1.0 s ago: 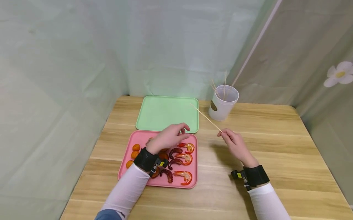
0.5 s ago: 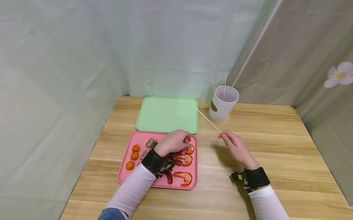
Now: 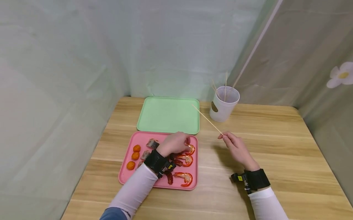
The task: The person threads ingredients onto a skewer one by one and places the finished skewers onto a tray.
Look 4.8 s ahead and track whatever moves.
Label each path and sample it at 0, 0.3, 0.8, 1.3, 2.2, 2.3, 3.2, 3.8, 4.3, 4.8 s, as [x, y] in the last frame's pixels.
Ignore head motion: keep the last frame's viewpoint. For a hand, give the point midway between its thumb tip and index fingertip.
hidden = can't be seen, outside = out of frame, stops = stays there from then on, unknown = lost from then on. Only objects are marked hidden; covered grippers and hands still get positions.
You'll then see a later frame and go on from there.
wooden skewer: [208, 120] [210, 120] [211, 119] [212, 119] [209, 120] [208, 122] [199, 129] [200, 130] [199, 130] [193, 128]
orange shrimp: [190, 149] [191, 149] [190, 149] [190, 148] [180, 115] [177, 113] [180, 113] [182, 114] [186, 115] [209, 133]
left hand: [184, 147] [183, 148] [182, 149] [182, 146] [173, 114] [170, 113] [169, 115] [174, 113] [178, 116] [202, 133]
right hand: [215, 137] [216, 137] [217, 136] [218, 136] [217, 137] [217, 139] [212, 144] [212, 144] [210, 144] [203, 144]

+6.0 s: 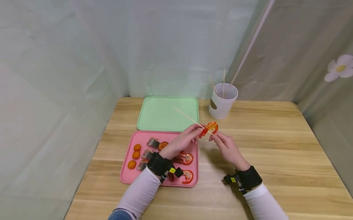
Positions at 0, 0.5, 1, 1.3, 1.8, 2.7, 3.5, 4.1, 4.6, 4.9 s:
wooden skewer: [195, 122] [204, 117] [204, 116] [204, 117] [203, 117] [202, 118] [198, 124] stops
orange shrimp: [211, 128] [218, 124] [219, 124] [219, 124] [218, 125] [217, 126] [216, 130] stops
orange shrimp: [187, 158] [187, 158] [187, 158] [188, 159] [189, 158] [192, 145] [172, 110] [174, 110] [176, 110] [178, 110]
left hand: [198, 129] [187, 135] [183, 152] [182, 155] [179, 155] [186, 143] [165, 115] [165, 115] [167, 117] [168, 116]
right hand: [206, 138] [212, 135] [213, 135] [213, 135] [212, 135] [211, 136] [213, 141] [211, 141] stops

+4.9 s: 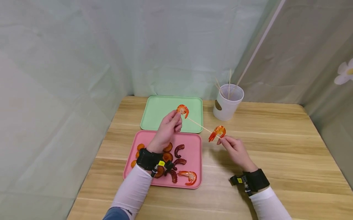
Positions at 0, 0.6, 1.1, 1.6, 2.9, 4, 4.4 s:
wooden skewer: [201, 126] [200, 126] [201, 127] [201, 127] [199, 127] [209, 120] [209, 120]
orange shrimp: [183, 111] [183, 111] [184, 111] [187, 114] [203, 126] [211, 120] [212, 120]
left hand: [173, 116] [176, 116] [178, 116] [179, 120] [195, 130] [193, 158] [186, 174]

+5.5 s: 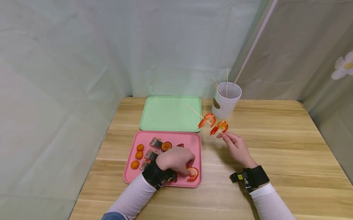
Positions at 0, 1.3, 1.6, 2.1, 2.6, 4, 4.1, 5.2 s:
wooden skewer: [206, 120] [203, 125] [196, 128] [196, 129] [196, 129] [195, 130] [194, 130] [195, 114]
orange shrimp: [221, 127] [219, 130] [215, 133] [214, 133] [214, 133] [213, 133] [212, 134] [202, 118]
orange shrimp: [208, 120] [206, 124] [201, 128] [201, 129] [200, 129] [198, 129] [198, 129] [193, 110]
orange shrimp: [192, 174] [167, 111] [168, 111] [175, 113] [177, 114] [188, 120] [188, 120] [189, 103]
left hand: [183, 170] [158, 115] [158, 116] [165, 118] [166, 117] [180, 125] [181, 125] [163, 111]
right hand: [215, 137] [214, 140] [211, 143] [211, 143] [211, 143] [208, 143] [208, 143] [195, 126]

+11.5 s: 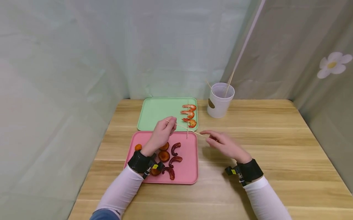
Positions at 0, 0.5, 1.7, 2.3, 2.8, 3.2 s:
wooden skewer: [189, 130] [190, 130] [201, 121] [202, 119] stops
dark red octopus tentacle: [170, 172] [170, 172] [172, 172] [179, 162] [178, 137] [168, 115]
left hand: [169, 124] [170, 127] [167, 175] [175, 166] [177, 138] [163, 113]
right hand: [198, 137] [200, 140] [211, 134] stops

